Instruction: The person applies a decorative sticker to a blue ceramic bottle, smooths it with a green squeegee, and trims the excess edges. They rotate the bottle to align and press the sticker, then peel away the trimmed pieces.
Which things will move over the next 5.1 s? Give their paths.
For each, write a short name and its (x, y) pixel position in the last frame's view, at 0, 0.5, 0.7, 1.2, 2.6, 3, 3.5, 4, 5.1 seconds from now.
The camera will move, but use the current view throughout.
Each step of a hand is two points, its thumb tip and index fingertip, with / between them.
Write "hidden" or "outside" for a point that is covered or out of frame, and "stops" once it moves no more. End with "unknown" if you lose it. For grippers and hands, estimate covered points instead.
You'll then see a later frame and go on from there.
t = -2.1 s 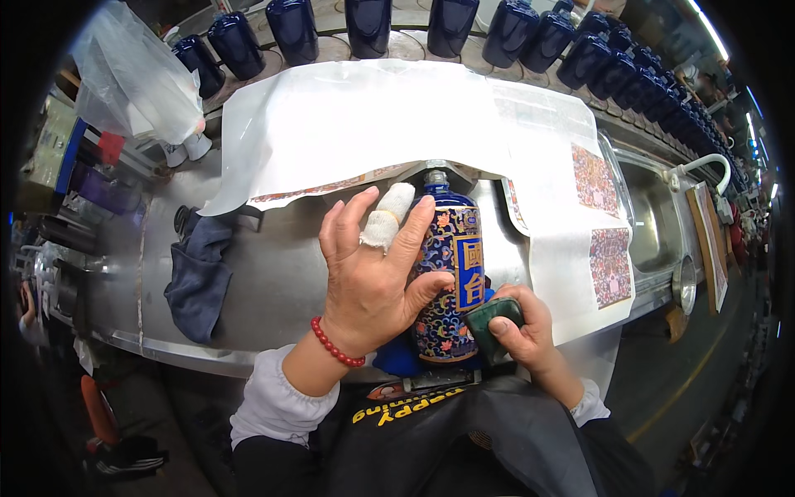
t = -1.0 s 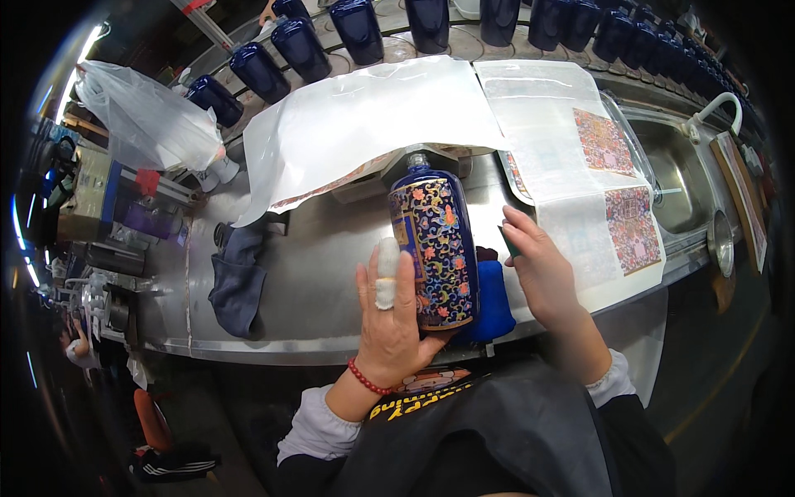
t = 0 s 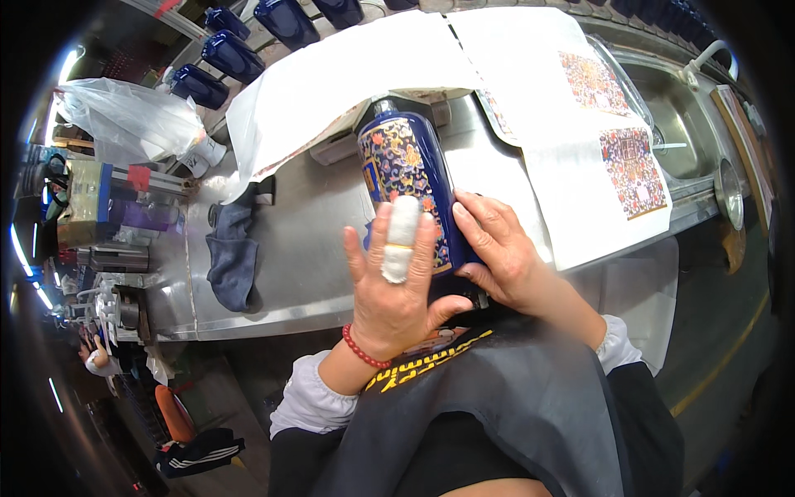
left hand: (475, 304)/(425, 216) (489, 275)/(430, 178) (477, 245)/(393, 143) (471, 200)/(408, 119) (481, 269)/(422, 184) (485, 280)/(432, 197) (476, 303)/(442, 232) (467, 313)/(459, 268) (436, 269)/(384, 211)
right hand: (467, 268)/(456, 207) (463, 263)/(453, 210) (463, 270)/(452, 213) (464, 275)/(452, 214) (461, 265)/(453, 209) (464, 265)/(453, 209) (463, 262)/(454, 208) (476, 255)/(467, 204) (454, 124)/(450, 100)

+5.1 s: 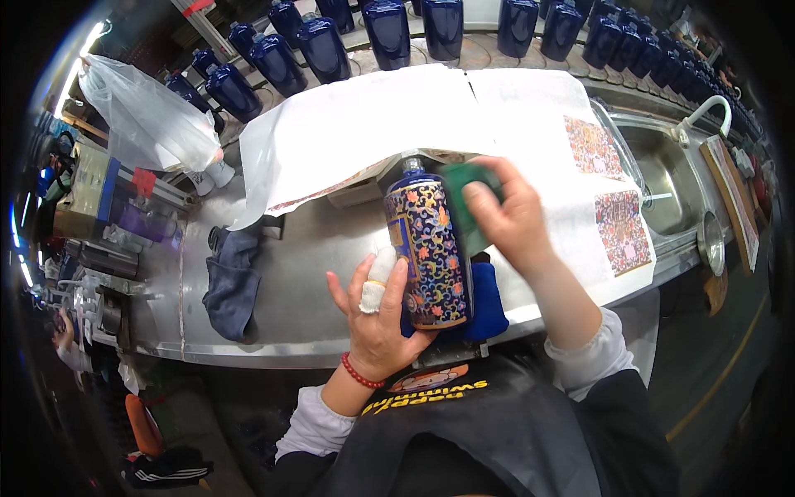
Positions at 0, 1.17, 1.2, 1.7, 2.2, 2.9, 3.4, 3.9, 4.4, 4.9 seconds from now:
green squeegee: (470, 203) (431, 267) (437, 312) (429, 219) (499, 259) (501, 277) (475, 347) (482, 333) (469, 322) (448, 326)
left hand: (439, 318)/(401, 263) (456, 318)/(391, 250) (455, 319)/(388, 249) (453, 323)/(401, 258) (460, 318)/(394, 253) (435, 323)/(393, 254) (423, 309)/(392, 253) (404, 309)/(394, 278) (410, 312)/(399, 294) (399, 312)/(397, 298)
right hand: (474, 189)/(472, 165) (460, 242)/(449, 230) (460, 280)/(446, 273) (440, 237)/(423, 228) (497, 289)/(487, 271) (497, 285)/(498, 270) (491, 338)/(472, 324) (488, 331)/(477, 314) (474, 315)/(453, 278) (457, 319)/(428, 288)

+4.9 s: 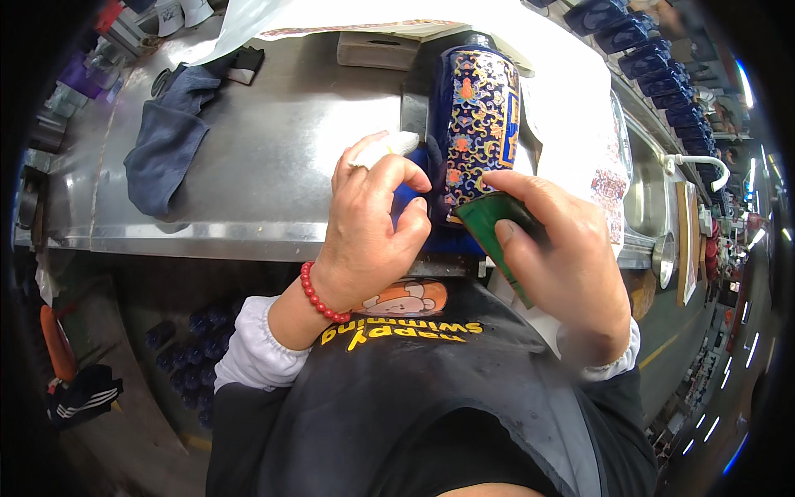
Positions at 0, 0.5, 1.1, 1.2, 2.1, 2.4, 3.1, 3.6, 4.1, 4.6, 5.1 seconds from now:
green squeegee: (499, 234) (499, 233) (499, 237) (497, 235) (492, 233) (508, 229) (515, 230) (539, 206) (545, 213) (498, 260) (489, 234)
left hand: (411, 204)/(420, 184) (413, 210)/(419, 189) (424, 216)/(420, 201) (423, 217)/(419, 202) (426, 226)/(420, 204) (445, 221)/(423, 191) (435, 203)/(418, 173) (439, 212)/(411, 156) (439, 232)/(478, 198) (446, 217)/(465, 130) (455, 237)/(429, 126)
right hand: (508, 228)/(492, 181) (505, 228)/(487, 179) (506, 232)/(491, 185) (505, 231)/(490, 184) (498, 229)/(483, 180) (513, 228)/(495, 178) (527, 228)/(510, 178) (523, 222)/(536, 181) (544, 216)/(547, 197) (507, 267)/(513, 252) (495, 261)/(504, 240)

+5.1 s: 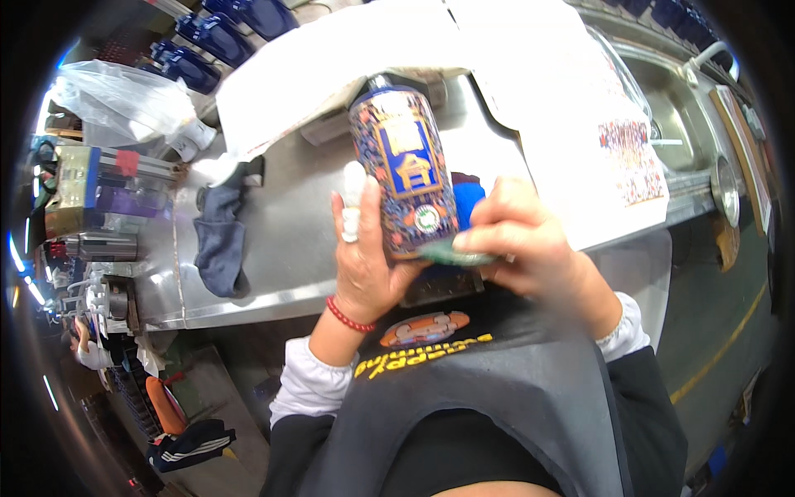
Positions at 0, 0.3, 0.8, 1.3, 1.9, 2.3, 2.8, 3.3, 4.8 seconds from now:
green squeegee: (455, 253) (473, 177) (351, 107) (453, 79) (456, 131) (429, 119) (440, 113) (450, 114) (398, 135)
left hand: (438, 262)/(367, 182) (417, 276)/(408, 189) (404, 272)/(370, 205) (445, 282)/(381, 189) (388, 199)/(342, 130) (432, 256)/(364, 186) (448, 254)/(376, 172) (364, 162)/(365, 110) (369, 180)/(348, 138)
right hand: (475, 276)/(465, 255) (471, 175)/(467, 164) (387, 143)/(386, 130) (445, 102)/(447, 95) (455, 109)/(449, 111) (447, 139)/(428, 110) (450, 149)/(420, 112) (443, 94)/(445, 84) (404, 114)/(377, 88)

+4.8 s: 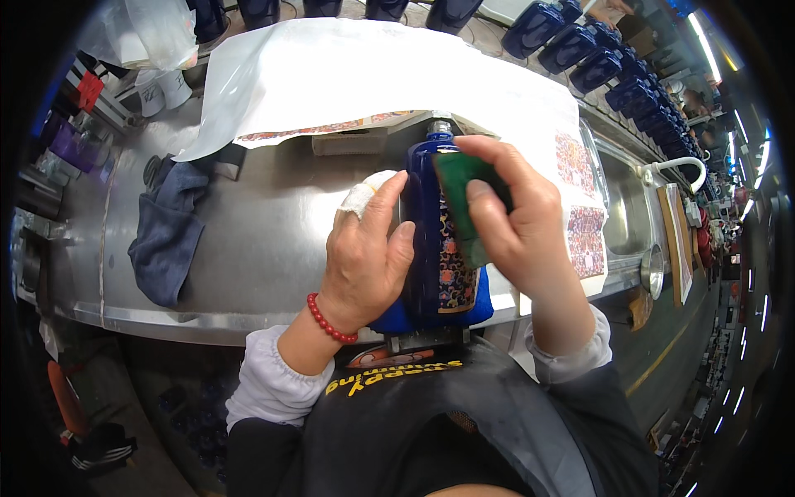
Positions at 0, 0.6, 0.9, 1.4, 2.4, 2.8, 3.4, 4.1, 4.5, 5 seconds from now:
green squeegee: (470, 201) (489, 200) (452, 227) (514, 235) (487, 278) (473, 304) (465, 353) (496, 283) (475, 284) (483, 285)
left hand: (407, 227)/(401, 176) (396, 238)/(430, 201) (388, 244)/(399, 201) (395, 261)/(438, 225) (413, 263)/(393, 210) (416, 292)/(397, 231) (435, 306)/(390, 230) (433, 301)/(400, 226) (437, 306)/(401, 226) (431, 295)/(426, 235)
right hand: (483, 185)/(466, 147) (493, 210)/(483, 177) (462, 265)/(445, 249) (499, 252)/(503, 227) (485, 298)/(481, 282) (483, 324)/(482, 320) (476, 346)/(477, 341) (489, 276)/(487, 258) stops

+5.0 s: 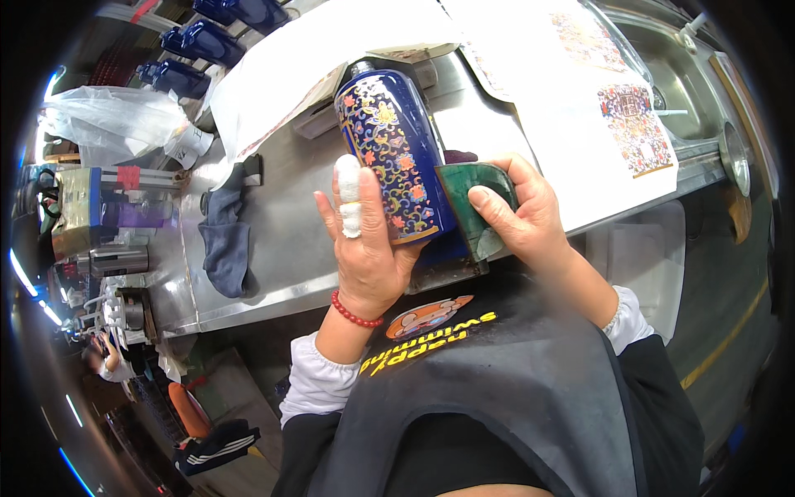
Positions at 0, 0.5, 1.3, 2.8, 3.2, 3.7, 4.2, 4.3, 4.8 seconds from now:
blue ceramic bottle with floral label: (391, 155) (391, 152) (390, 145) (393, 162) (382, 183) (380, 188) (384, 194) (384, 194) (393, 182)
floral decal sticker: (588, 42) (588, 42) (588, 42) (588, 42) (588, 42) (588, 43) (571, 28) (569, 23) outside
left hand: (427, 229)/(374, 170) (429, 245)/(439, 207) (486, 251)/(415, 126) (434, 250)/(374, 174) (363, 266)/(305, 210) (353, 256)/(313, 208) (355, 252)/(315, 211) (357, 251)/(316, 211) (373, 267)/(325, 205)
right hand: (472, 193)/(471, 172) (469, 192)/(471, 172) (474, 200)/(481, 176) (615, 49)/(592, 35) (674, 106)/(672, 109) (583, 30)/(577, 14) (560, 16)/outside (559, 13)/(579, 2) outside

